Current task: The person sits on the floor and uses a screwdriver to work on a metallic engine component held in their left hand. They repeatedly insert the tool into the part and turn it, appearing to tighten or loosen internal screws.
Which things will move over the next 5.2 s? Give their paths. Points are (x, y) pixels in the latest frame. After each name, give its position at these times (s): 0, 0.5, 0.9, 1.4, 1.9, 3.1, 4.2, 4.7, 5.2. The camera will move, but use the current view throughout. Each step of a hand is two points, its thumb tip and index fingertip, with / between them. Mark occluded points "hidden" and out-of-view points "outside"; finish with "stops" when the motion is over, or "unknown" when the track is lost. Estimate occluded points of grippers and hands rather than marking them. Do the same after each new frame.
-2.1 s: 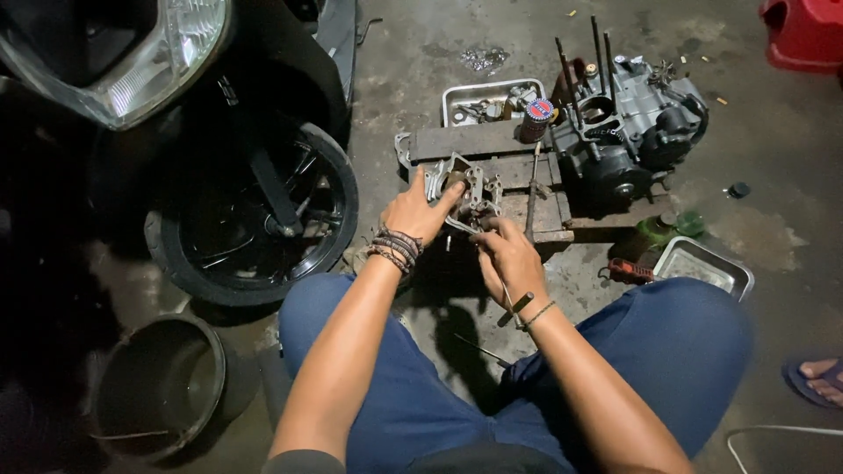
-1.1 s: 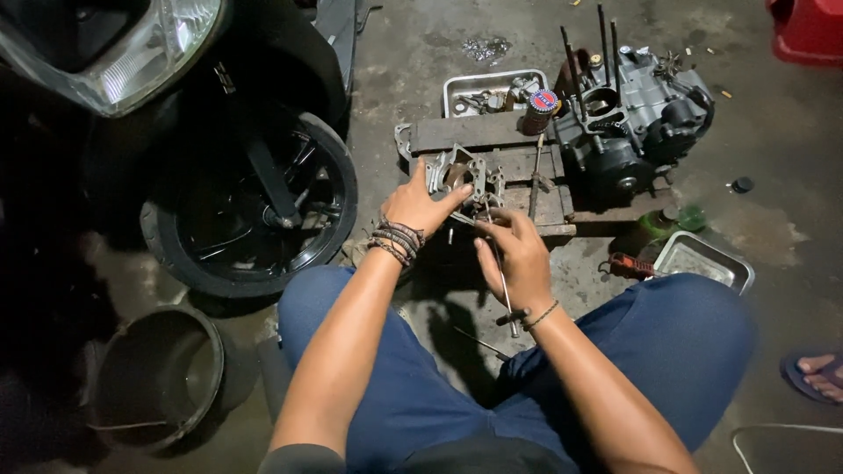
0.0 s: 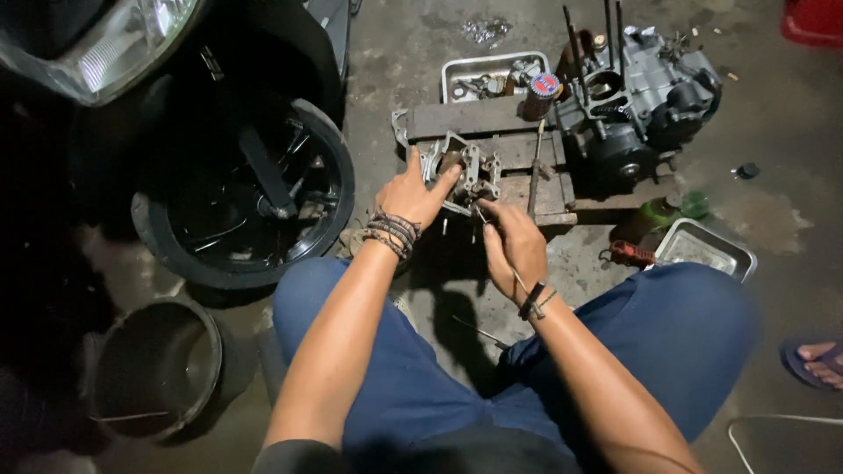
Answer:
right hand: (490, 226)/(479, 203) (501, 223)/(490, 199) (494, 219)/(484, 200) (490, 218)/(485, 211) (490, 220)/(486, 208) (489, 219)/(486, 209) (488, 223)/(489, 219) stops

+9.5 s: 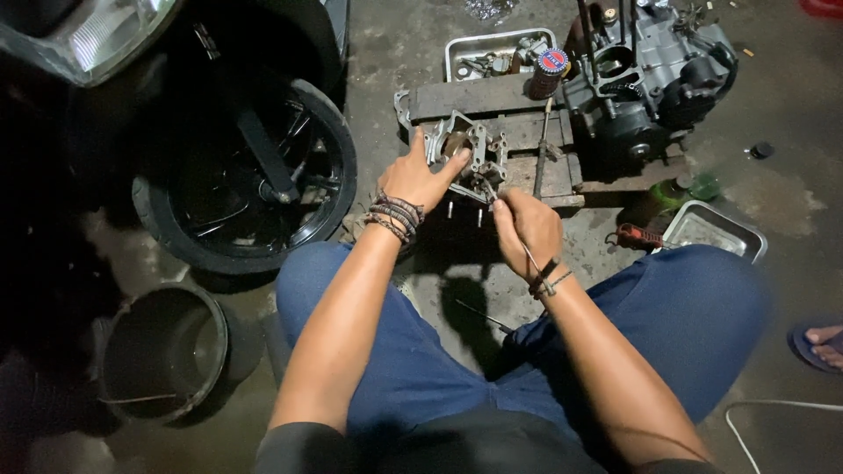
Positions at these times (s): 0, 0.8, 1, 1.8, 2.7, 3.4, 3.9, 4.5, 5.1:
T-handle metal driver: (526, 246) (523, 245) (523, 247) (546, 214) (540, 225) (546, 219) (537, 229) (547, 227) (551, 231)
left hand: (470, 153)/(418, 134) (471, 154)/(417, 132) (469, 153)/(417, 133) (484, 159)/(428, 122) stops
right hand: (499, 203)/(498, 207) (502, 205)/(502, 211) (502, 204)/(502, 208) (510, 188)/(507, 207) (506, 198)/(503, 208) (512, 193)/(511, 208) (501, 198)/(505, 212) (509, 196)/(516, 215) (511, 199)/(517, 217)

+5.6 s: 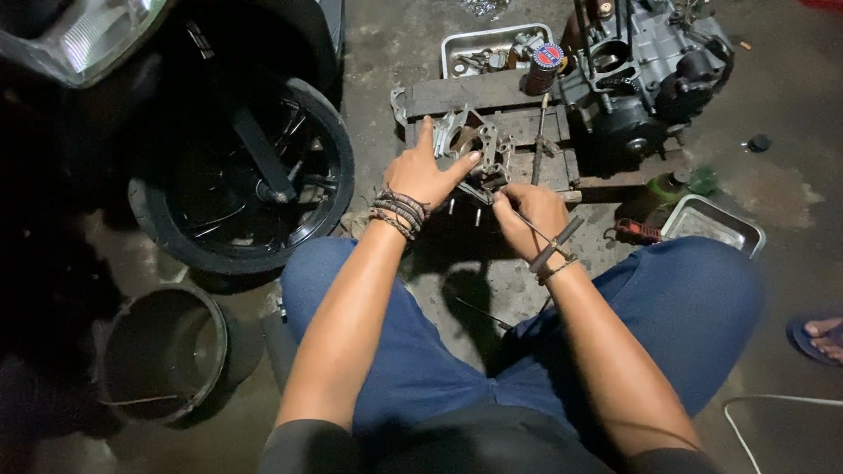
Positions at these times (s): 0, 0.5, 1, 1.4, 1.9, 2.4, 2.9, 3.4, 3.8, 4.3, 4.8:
T-handle metal driver: (535, 229) (543, 222) (544, 236) (537, 243) (521, 247) (523, 242) (537, 240) (533, 244) (536, 246) (546, 247) (546, 244)
right hand: (500, 197)/(504, 210) (507, 195)/(514, 211) (511, 195)/(519, 210) (507, 198)/(514, 214) (491, 207)/(503, 221) (495, 203)/(505, 221) (511, 197)/(517, 220) (502, 202)/(514, 222) (507, 203)/(513, 223) (514, 197)/(521, 222) (512, 199)/(521, 224)

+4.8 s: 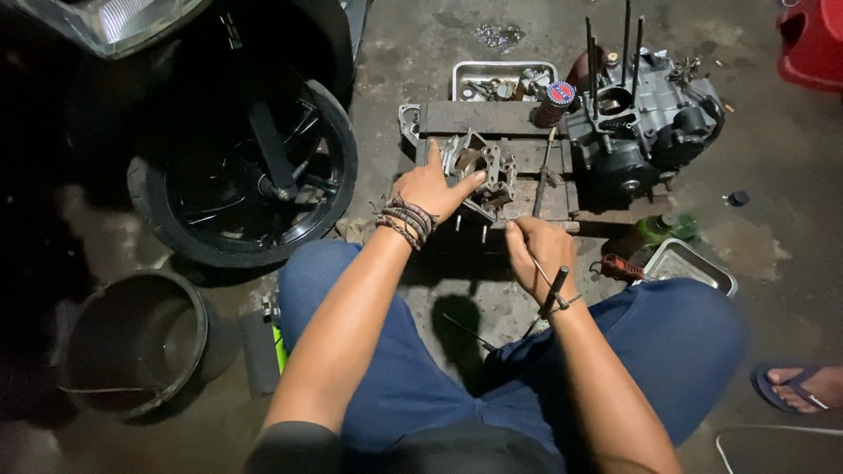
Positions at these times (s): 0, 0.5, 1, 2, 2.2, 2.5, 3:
T-handle metal driver: (540, 270) (543, 263) (536, 248) (522, 256) (526, 253) (537, 257) (532, 258)
right hand: (512, 224)/(517, 248) (513, 222)/(514, 248) (504, 212)/(501, 231) (498, 216)/(502, 240) (499, 215)/(503, 241) (509, 221)/(514, 249) (506, 219)/(514, 247)

